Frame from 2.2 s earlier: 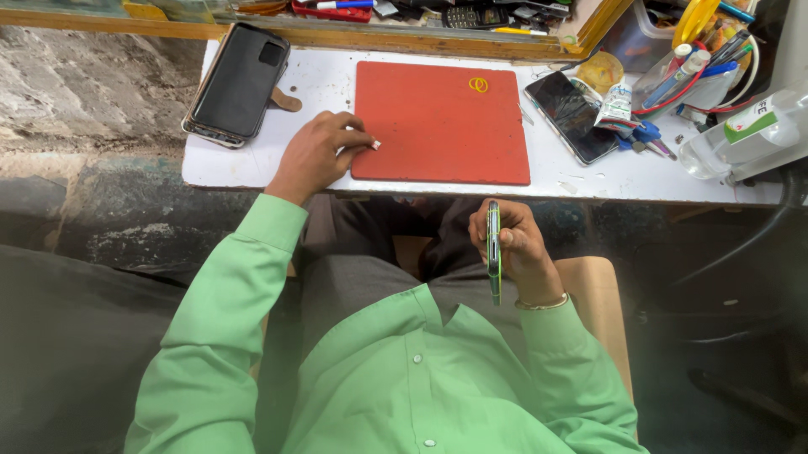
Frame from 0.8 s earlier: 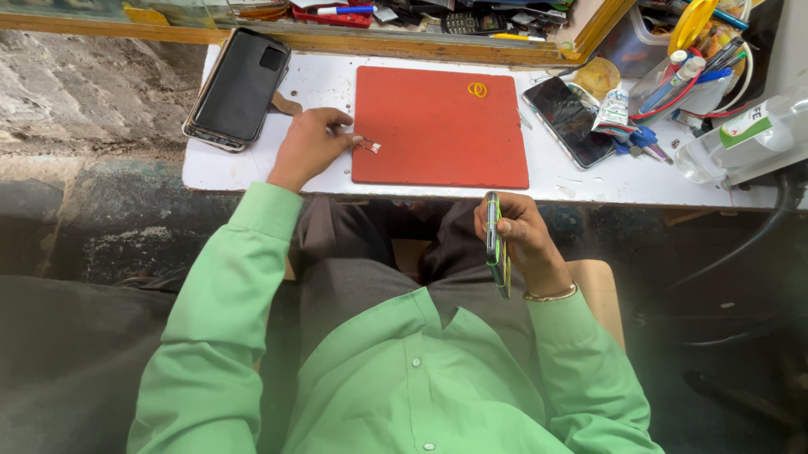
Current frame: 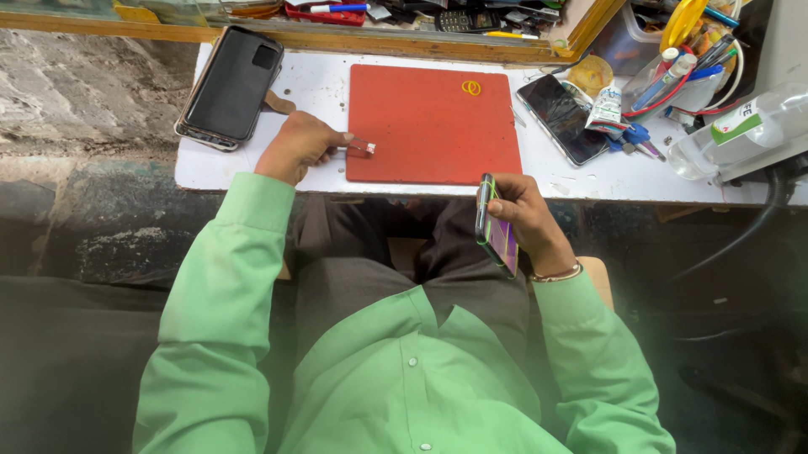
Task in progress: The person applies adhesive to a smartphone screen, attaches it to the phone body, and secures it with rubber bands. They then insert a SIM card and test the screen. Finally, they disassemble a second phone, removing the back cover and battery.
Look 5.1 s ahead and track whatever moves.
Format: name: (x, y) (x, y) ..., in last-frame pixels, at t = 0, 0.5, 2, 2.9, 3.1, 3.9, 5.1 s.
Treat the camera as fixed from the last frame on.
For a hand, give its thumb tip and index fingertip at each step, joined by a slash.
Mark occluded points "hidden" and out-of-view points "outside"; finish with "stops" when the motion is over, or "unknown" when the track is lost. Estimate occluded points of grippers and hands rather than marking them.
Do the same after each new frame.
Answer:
smartphone wrapped in rubber bands: (497, 227) (506, 216) (514, 221) (479, 213) (452, 239) (429, 308) (439, 320)
SIM tray with SIM card: (362, 148) (427, 200) (453, 221) (436, 174) (423, 188) hidden hidden
left hand: (349, 138)/(339, 146) (406, 190)/(394, 206) (439, 206)/(429, 222) (442, 201)/(425, 164) (427, 216)/(416, 172) (417, 282)/(412, 258) (442, 303)/(443, 294)
right hand: (489, 208)/(483, 204) (486, 198)/(491, 197) (476, 212)/(489, 207) (458, 179)/(464, 188) (444, 195)/(440, 204) (435, 267)/(427, 273) (451, 297)/(446, 287)

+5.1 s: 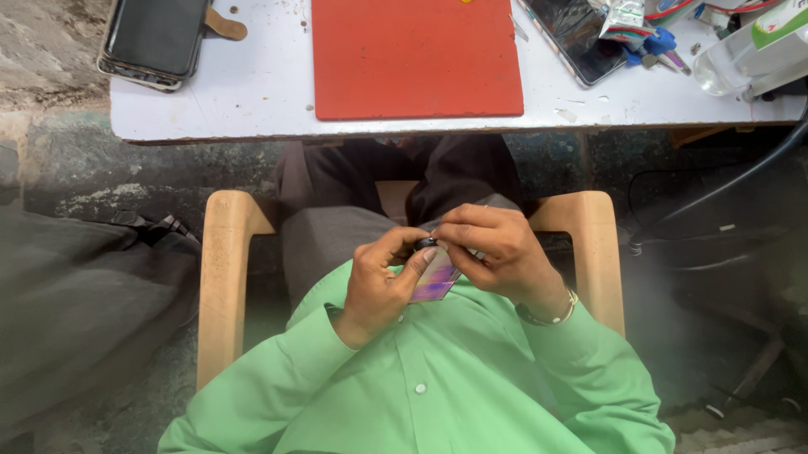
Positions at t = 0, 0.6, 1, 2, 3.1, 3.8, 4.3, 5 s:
smartphone wrapped in rubber bands: (432, 269) (431, 272) (416, 227) (366, 177) outside outside hidden hidden
left hand: (435, 250)/(435, 240) (431, 250)/(434, 241) (390, 193)/(390, 181) (310, 94)/(310, 98) (306, 170)/(303, 168) (315, 170)/(310, 172) (311, 176)/(307, 176) (320, 179)/(316, 178)
right hand: (444, 243)/(438, 234) (446, 258)/(444, 250) (467, 208)/(431, 188) (412, 161)/(336, 181) (83, 140)/(4, 214) outside outside outside

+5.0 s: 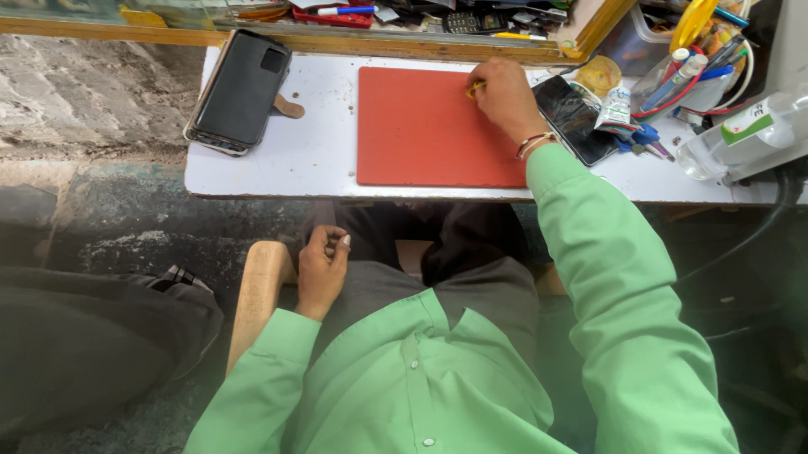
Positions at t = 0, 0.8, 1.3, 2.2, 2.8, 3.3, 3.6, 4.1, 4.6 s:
pair of yellow rubber bands: (475, 88) (318, 78) stops
black flip wallet phone case: (240, 90) (240, 90) (240, 90) (238, 88) (248, 54) (291, 64) (521, 189) (501, 210) (451, 220)
left hand: (347, 237)/(343, 236) (335, 232)/(330, 228) (278, 171)/(187, 139) (247, 144)/(186, 114) (225, 94)/(176, 88) (289, 133)/(247, 130) (516, 277)/(453, 242) (419, 217)/(432, 197) (376, 216)/(407, 191)
right hand: (477, 83)/(471, 80) (335, 63)/(317, 47) (554, 139)/(554, 130) (678, 174)/(680, 176) (682, 186)/(685, 179) (579, 191)/(579, 173) (524, 239)/(506, 193) (527, 206)/(494, 194) (475, 207)/(470, 195)

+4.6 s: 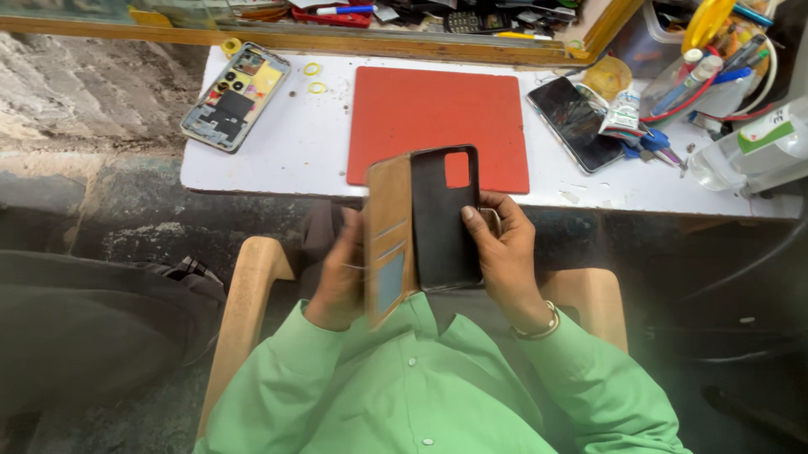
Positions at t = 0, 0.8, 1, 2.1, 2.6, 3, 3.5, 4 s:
black flip wallet phone case: (432, 224) (369, 119) (336, 118) (270, 100) (254, 92) (254, 92) (270, 97) (252, 99)
silver phone midframe: (236, 97) (244, 85) (242, 84) (211, 39) (312, 66) (414, 98) (445, 114) (443, 118)
cream floral phone back cover: (240, 92) (252, 82) (251, 81) (219, 37) (321, 65) (415, 97) (440, 109) (440, 116)
phone body with exposed internals: hidden hidden hidden hidden hidden (393, 99) (432, 119) (433, 123)
left hand: (360, 217)/(395, 193) (271, 127)/(207, 84) (266, 124)/(217, 90) (242, 86)/(170, 57) (342, 119)/(288, 92) (444, 149)/(394, 106) (307, 139)/(237, 112) (284, 144)/(225, 120)
right hand: (466, 211)/(463, 198) (394, 137)/(399, 109) (358, 125)/(362, 102) (271, 116)/(296, 93) (354, 95)/(351, 81) (431, 117)/(430, 86) (460, 117)/(441, 89) (456, 118)/(436, 99)

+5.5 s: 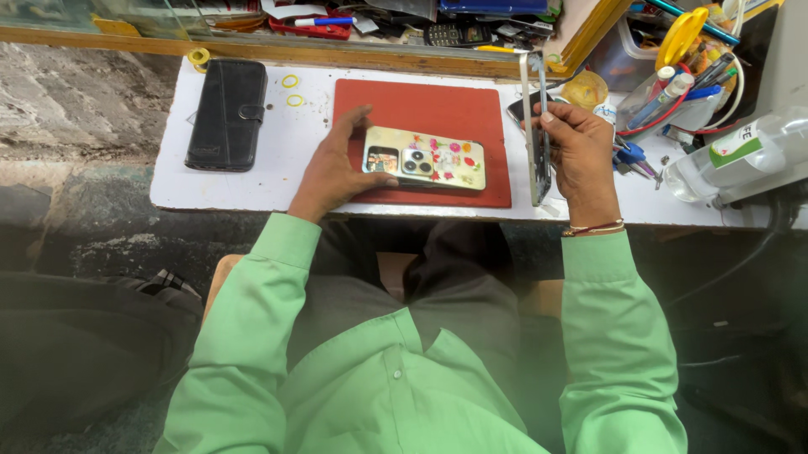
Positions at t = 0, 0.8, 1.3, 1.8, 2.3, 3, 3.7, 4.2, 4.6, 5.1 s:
silver phone midframe: (537, 129) (549, 141) (549, 148) (531, 156) (481, 170) (401, 151) (395, 155) (223, 106) (229, 113) (227, 112)
cream floral phone back cover: (424, 159) (405, 115) (351, 83) (222, 107) (230, 107) stops
left hand: (394, 184)/(364, 107) (371, 150)/(341, 106) (339, 133)/(292, 110) (251, 136)/(188, 130) (351, 178)/(333, 166) (386, 168)/(394, 166) (371, 186)/(379, 183) (205, 117)/(202, 128) (199, 114)/(174, 117) (378, 190)/(368, 138)
right hand: (546, 115)/(539, 109) (575, 135)/(570, 122) (571, 139)/(566, 126) (554, 144)/(546, 133) (511, 162)/(507, 149) (441, 213)/(430, 204) (429, 223)/(418, 212) (455, 208)/(444, 199) (472, 190)/(464, 178) (482, 264)/(539, 192)

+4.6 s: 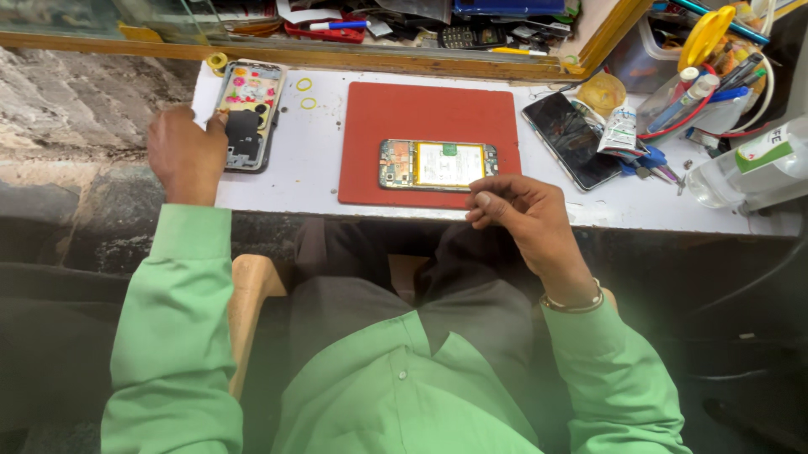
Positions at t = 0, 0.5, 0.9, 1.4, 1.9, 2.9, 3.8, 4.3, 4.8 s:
yellow-edged phone battery: (449, 165) (449, 165) (449, 164) (447, 163) (448, 166) (473, 159) (446, 166) stops
left hand: (218, 116)/(193, 120) (389, 192)/(379, 140) (415, 198)/(407, 146) (413, 198)/(406, 151) (404, 202)/(400, 132) (405, 199)/(398, 127) (402, 198)/(399, 134) (420, 199)/(413, 129) (424, 200)/(412, 124)
right hand: (483, 193)/(475, 181) (490, 269)/(550, 197) (503, 197)/(528, 156) (501, 188)/(530, 157) (504, 187)/(520, 162) (418, 156)/(418, 156) (455, 153)/(459, 149) (452, 146)/(452, 143) (462, 141)/(460, 140)

